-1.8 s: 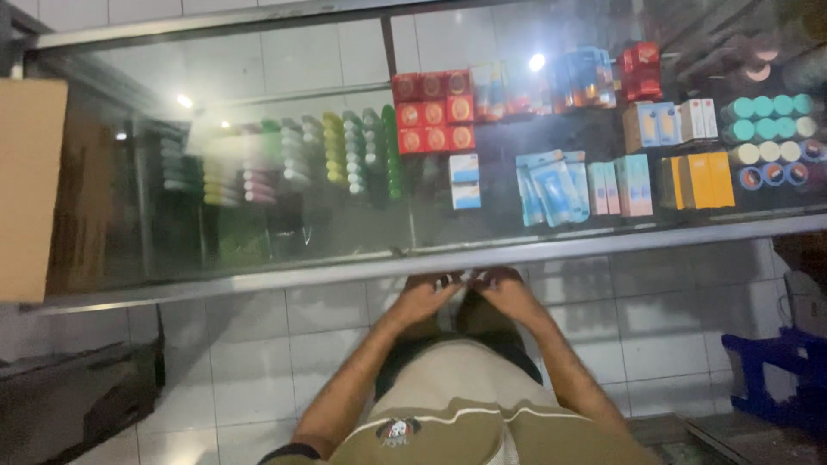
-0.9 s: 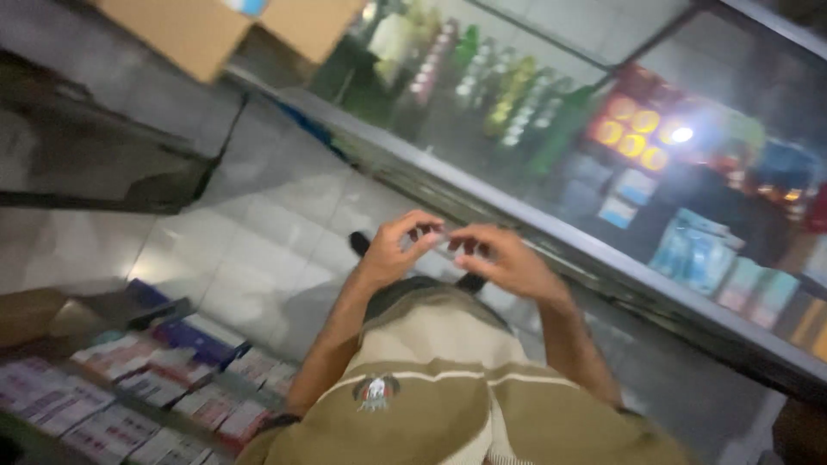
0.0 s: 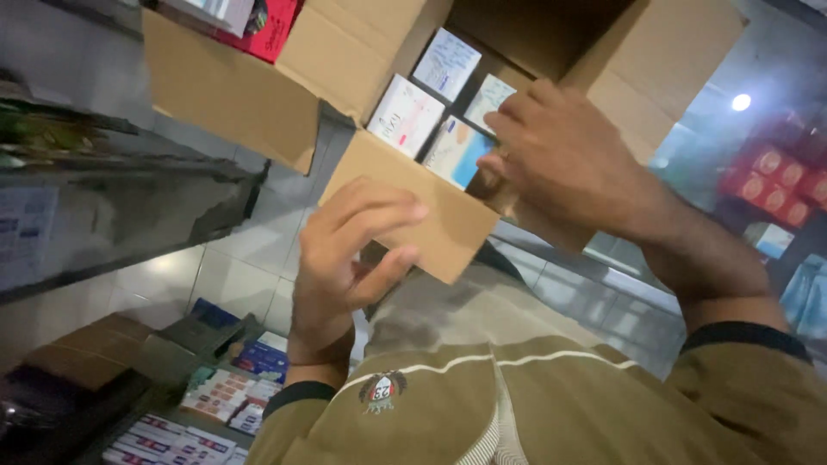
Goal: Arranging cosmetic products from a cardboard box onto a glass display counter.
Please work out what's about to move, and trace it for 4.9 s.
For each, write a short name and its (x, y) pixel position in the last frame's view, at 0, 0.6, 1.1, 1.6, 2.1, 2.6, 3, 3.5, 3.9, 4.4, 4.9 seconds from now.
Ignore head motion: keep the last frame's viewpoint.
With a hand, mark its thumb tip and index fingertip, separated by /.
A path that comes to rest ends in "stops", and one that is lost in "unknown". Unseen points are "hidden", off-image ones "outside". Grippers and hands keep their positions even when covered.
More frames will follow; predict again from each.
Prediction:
white and blue Pixy box: (459, 152) (498, 165) (500, 230) (514, 264) (681, 385) (750, 357) (777, 308) (816, 249) (820, 242) (825, 241) outside
left hand: (418, 244)/(423, 214) (460, 199)/(470, 145) (453, 250)/(503, 166) (467, 282)/(511, 219) (646, 401)/(695, 361) (738, 384)/(787, 334) (625, 255)/(615, 265) (809, 230)/(793, 224) (818, 238)/(791, 227) (822, 238)/(797, 228) (812, 243)/outside
right hand: (484, 169)/(503, 135) (518, 161)/(528, 129) (516, 248)/(551, 214) (523, 282)/(558, 248) (680, 397)/(706, 365) (737, 359)/(745, 345) (799, 311)/(795, 310) outside/(824, 250) outside/(824, 245) outside/(825, 245) outside

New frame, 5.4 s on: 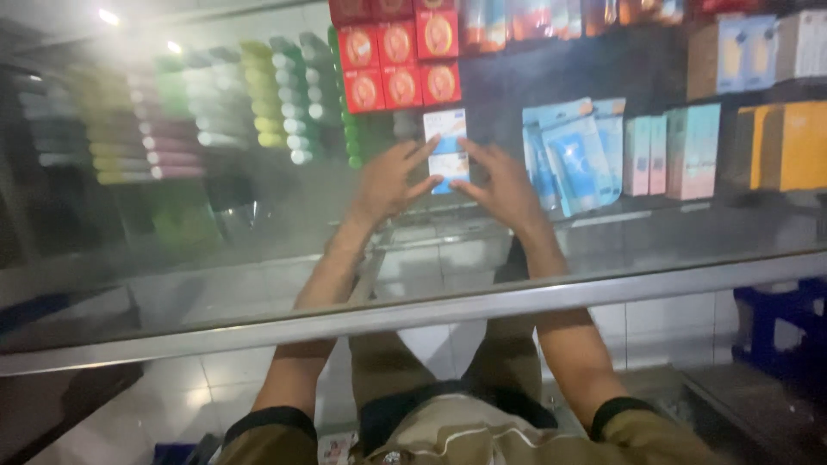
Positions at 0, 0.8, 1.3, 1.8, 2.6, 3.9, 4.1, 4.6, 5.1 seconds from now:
white and blue Pixy box: (448, 172) (448, 164) (443, 163) (467, 173) stops
left hand: (439, 175)/(439, 137) (431, 158)/(434, 139) (420, 150)/(423, 130) (298, 283)/(299, 297) outside outside outside outside outside
right hand: (454, 181)/(457, 137) (451, 176)/(455, 131) (450, 177)/(455, 131) (455, 258)/(476, 270) outside/(193, 432) outside outside outside outside

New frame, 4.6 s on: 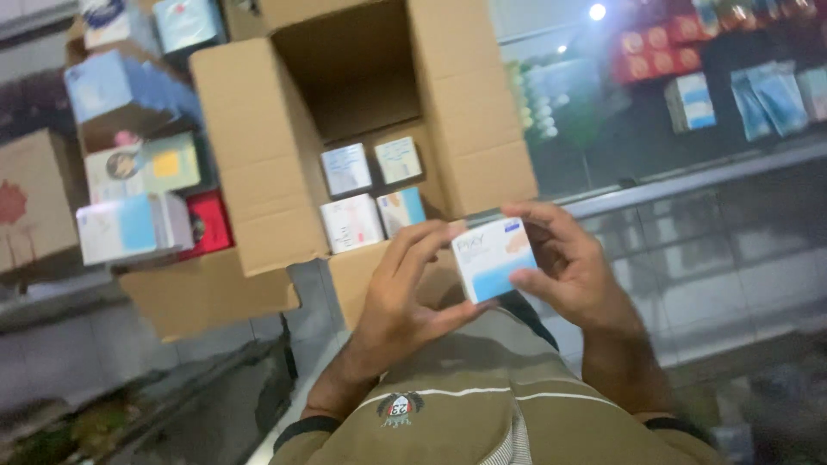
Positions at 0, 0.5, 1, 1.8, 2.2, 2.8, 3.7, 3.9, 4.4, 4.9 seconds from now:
white and blue Pixy box: (495, 258) (730, 272) (764, 209) (726, 55) (708, 57) (702, 56) (705, 54) (710, 51) stops
left hand: (492, 304)/(457, 224) (721, 303)/(717, 244) (669, 228)/(671, 219) (680, 73)/(661, 76) (687, 72)/(666, 77) (678, 70)/(661, 75) (679, 65)/(663, 65) (679, 67)/(664, 66) (661, 64)/(639, 72) (582, 208)/(577, 210)
right hand: (512, 283)/(509, 213) (721, 306)/(736, 234) (761, 235)/(778, 196) (719, 79)/(731, 39) (710, 80)/(709, 43) (709, 77)/(704, 42) (709, 74)/(695, 45) (717, 70)/(702, 42) (725, 71)/(719, 26) (735, 165)/(702, 173)

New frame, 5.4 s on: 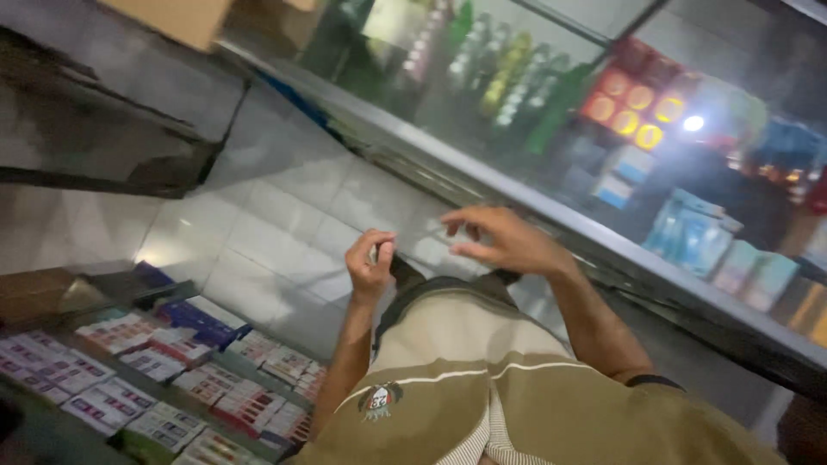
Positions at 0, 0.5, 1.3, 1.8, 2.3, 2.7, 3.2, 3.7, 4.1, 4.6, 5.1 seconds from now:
white and blue Pixy box: hidden hidden (248, 2) outside (140, 20) (242, 156) (436, 304) (548, 303) (608, 234) (627, 200) (635, 193)
left hand: (392, 238)/(395, 237) (178, 207)/(197, 178) outside outside (87, 24)/outside (200, 158)/(223, 101) (411, 303)/(441, 280) (529, 304)/(560, 282) (595, 242)/(604, 219) (615, 199)/(610, 185) (627, 183)/(617, 167)
right hand: (453, 246)/(439, 220) (346, 167)/(333, 137) outside outside (142, 51)/(213, 24) (218, 190)/(291, 154) (437, 321)/(468, 303) (554, 317)/(556, 312) (605, 258)/(603, 260) (644, 205)/(642, 206) (654, 198)/(661, 195)

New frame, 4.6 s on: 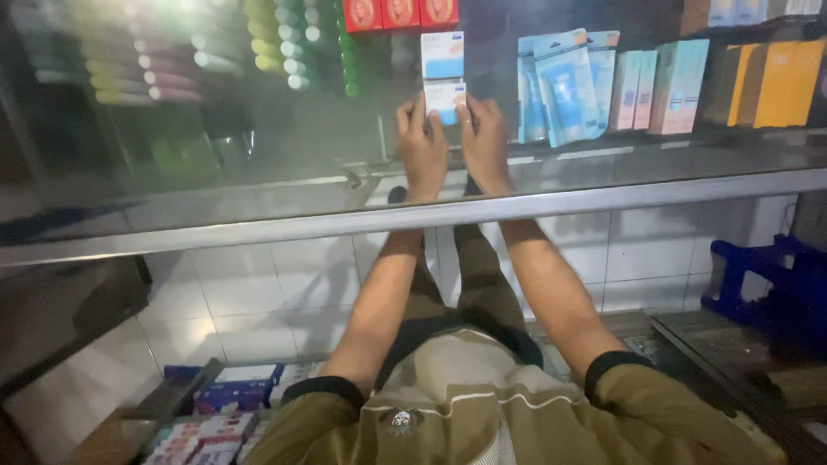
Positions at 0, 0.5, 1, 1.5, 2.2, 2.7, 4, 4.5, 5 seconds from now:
white and blue Pixy box: (446, 102) (440, 97) (433, 87) (431, 87) (521, 81) stops
left hand: (432, 111)/(421, 94) (421, 97)/(405, 78) (432, 90)/(423, 60) (431, 90)/(421, 59) (433, 119)/(400, 81) (417, 265)/(402, 244) outside outside outside
right hand: (459, 103)/(464, 98) (456, 97)/(469, 79) (446, 93)/(442, 69) (446, 95)/(442, 73) (459, 110)/(475, 81) (431, 262)/(418, 238) outside outside outside

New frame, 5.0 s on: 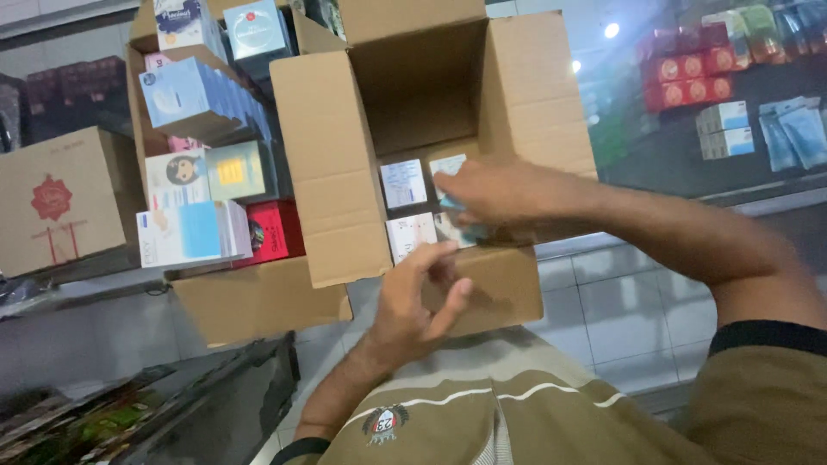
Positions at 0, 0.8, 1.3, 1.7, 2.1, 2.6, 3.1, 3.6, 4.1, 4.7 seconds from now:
white and blue Pixy box: (455, 211) (643, 358) (808, 307) (793, 237) (768, 167) (708, 133) (722, 104) (718, 102) (713, 99) (703, 102)
left hand: (465, 287)/(456, 243) (635, 396)/(639, 332) (791, 328)/(809, 284) (707, 250)/(704, 237) (703, 157)/(705, 147) (713, 133)/(689, 133) (719, 108)/(717, 110) (714, 105)/(708, 105) (713, 99)/(695, 99) (705, 99)/(681, 101)
right hand: (462, 220)/(450, 195) (654, 409)/(648, 318) (812, 336)/(817, 283) (795, 260)/(809, 224) (781, 185)/(785, 155) (770, 144)/(775, 119) (786, 107)/(781, 93) (772, 113)/(768, 99) (782, 99)/(768, 93) (778, 101)/(762, 95)

